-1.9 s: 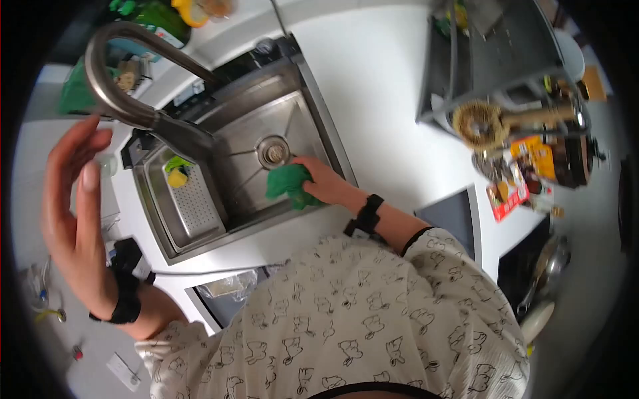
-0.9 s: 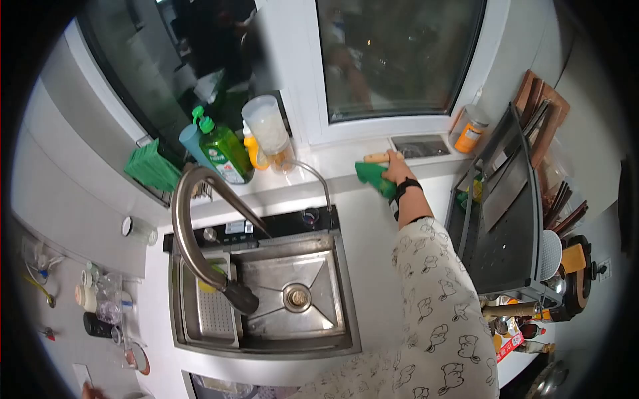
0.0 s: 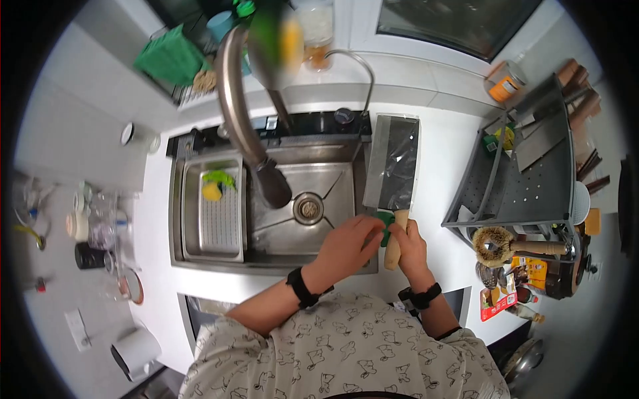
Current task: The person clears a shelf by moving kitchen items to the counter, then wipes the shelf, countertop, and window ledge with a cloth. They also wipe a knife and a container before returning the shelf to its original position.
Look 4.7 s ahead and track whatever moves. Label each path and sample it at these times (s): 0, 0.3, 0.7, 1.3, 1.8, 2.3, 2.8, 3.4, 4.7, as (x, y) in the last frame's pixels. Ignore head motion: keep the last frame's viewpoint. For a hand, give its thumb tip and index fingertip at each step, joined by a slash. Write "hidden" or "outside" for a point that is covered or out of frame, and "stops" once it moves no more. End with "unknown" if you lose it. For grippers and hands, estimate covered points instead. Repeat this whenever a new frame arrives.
green cleaning cloth: (384, 223) (359, 242) (378, 236) (405, 228) (416, 244) (416, 235) (421, 187) (436, 163) (436, 163)
cleaver with light wooden handle: (393, 185) (362, 199) (321, 214) (303, 223) (354, 236) (306, 251) (304, 221) (304, 219) (300, 228)
clear jar with orange label: (504, 82) (504, 82) (504, 82) (504, 82) (504, 82) (504, 82) (504, 82) (504, 82) (433, 137)
left hand: (379, 239)/(379, 228) (369, 241)/(356, 220) (336, 224)/(321, 214) (296, 242)/(303, 238) (346, 270)/(356, 259) (293, 275)/(296, 265) (294, 255)/(293, 236) (301, 250)/(298, 238) (287, 259)/(279, 244)
right hand: (395, 239)/(390, 226) (368, 246)/(373, 233) (340, 262)/(329, 254) (417, 244)/(418, 227) (334, 300)/(338, 290) (404, 265)/(398, 253) (430, 177)/(433, 170) (480, 73)/(483, 78) (442, 133)/(468, 121)

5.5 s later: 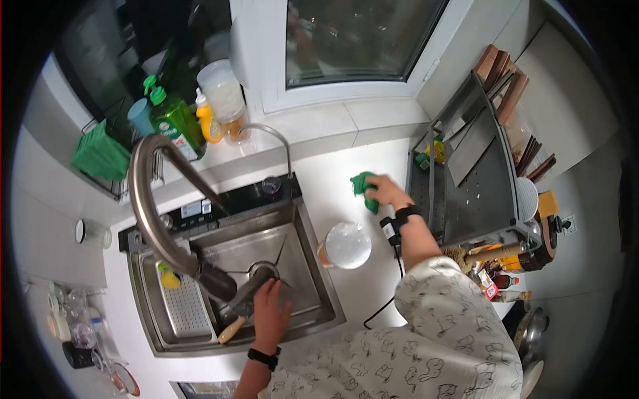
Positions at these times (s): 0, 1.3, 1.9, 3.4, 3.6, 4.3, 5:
green cleaning cloth: (364, 189) (378, 107) (328, 120) (271, 127) (261, 144) (373, 136) (363, 172)
left hand: (288, 305)/(277, 285) (355, 245)/(358, 221) (358, 239)/(359, 214) (353, 245)/(357, 219) stops
right hand: (368, 195)/(365, 182) (381, 105)/(376, 102) (341, 116)/(340, 109) (288, 123)/(275, 121) (277, 130)/(274, 134) (375, 125)/(373, 126) (370, 168)/(372, 159)

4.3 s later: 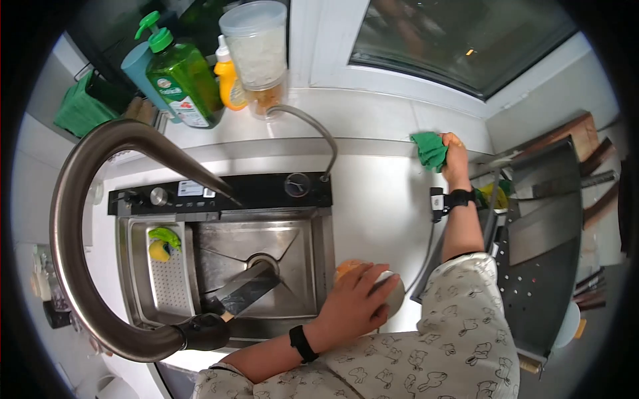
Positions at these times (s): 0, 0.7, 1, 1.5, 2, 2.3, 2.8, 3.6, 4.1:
green cleaning cloth: (429, 150) (410, 187) (437, 173) (421, 164) (314, 163) (356, 187) (354, 283) (275, 308) (280, 277)
clear jar with orange label: (367, 285) (377, 291) (375, 287) (367, 287) (333, 300) (322, 318) (284, 304) (286, 312) (286, 312)
left hand: (381, 305)/(396, 279) (382, 303)/(398, 280) (381, 303)/(397, 279) (376, 324)/(395, 281) (342, 341)/(353, 298) (327, 346)/(330, 304) (295, 326)/(271, 289) (253, 317)/(249, 299) (235, 307)/(232, 292)
right hand: (442, 143)/(440, 144) (420, 193)/(425, 183) (441, 181)/(445, 167) (418, 168)/(422, 158) (333, 168)/(315, 163) (363, 194)/(348, 187) (369, 271)/(358, 262) (294, 297)/(288, 291) (285, 260)/(277, 255)

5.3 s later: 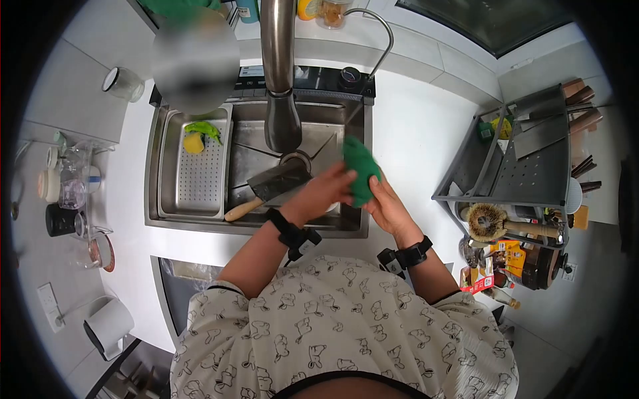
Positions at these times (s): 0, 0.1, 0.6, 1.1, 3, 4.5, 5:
green cleaning cloth: (360, 170) (378, 174) (337, 167) (387, 205) (488, 54) hidden hidden
left hand: (349, 171)/(359, 162) (361, 180)/(366, 168) (220, 269)/(214, 261) (231, 246)/(229, 235) (311, 83)/(287, 80) unknown
right hand: (372, 174)/(365, 163) (389, 170)/(384, 159) (355, 185)/(344, 160) (373, 228)/(371, 201) (489, 54)/(493, 50) unknown

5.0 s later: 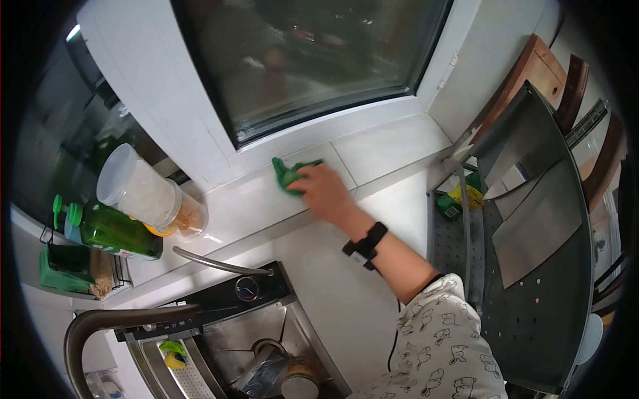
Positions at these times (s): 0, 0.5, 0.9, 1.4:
green cleaning cloth: hidden (432, 128) (356, 140) (240, 187)

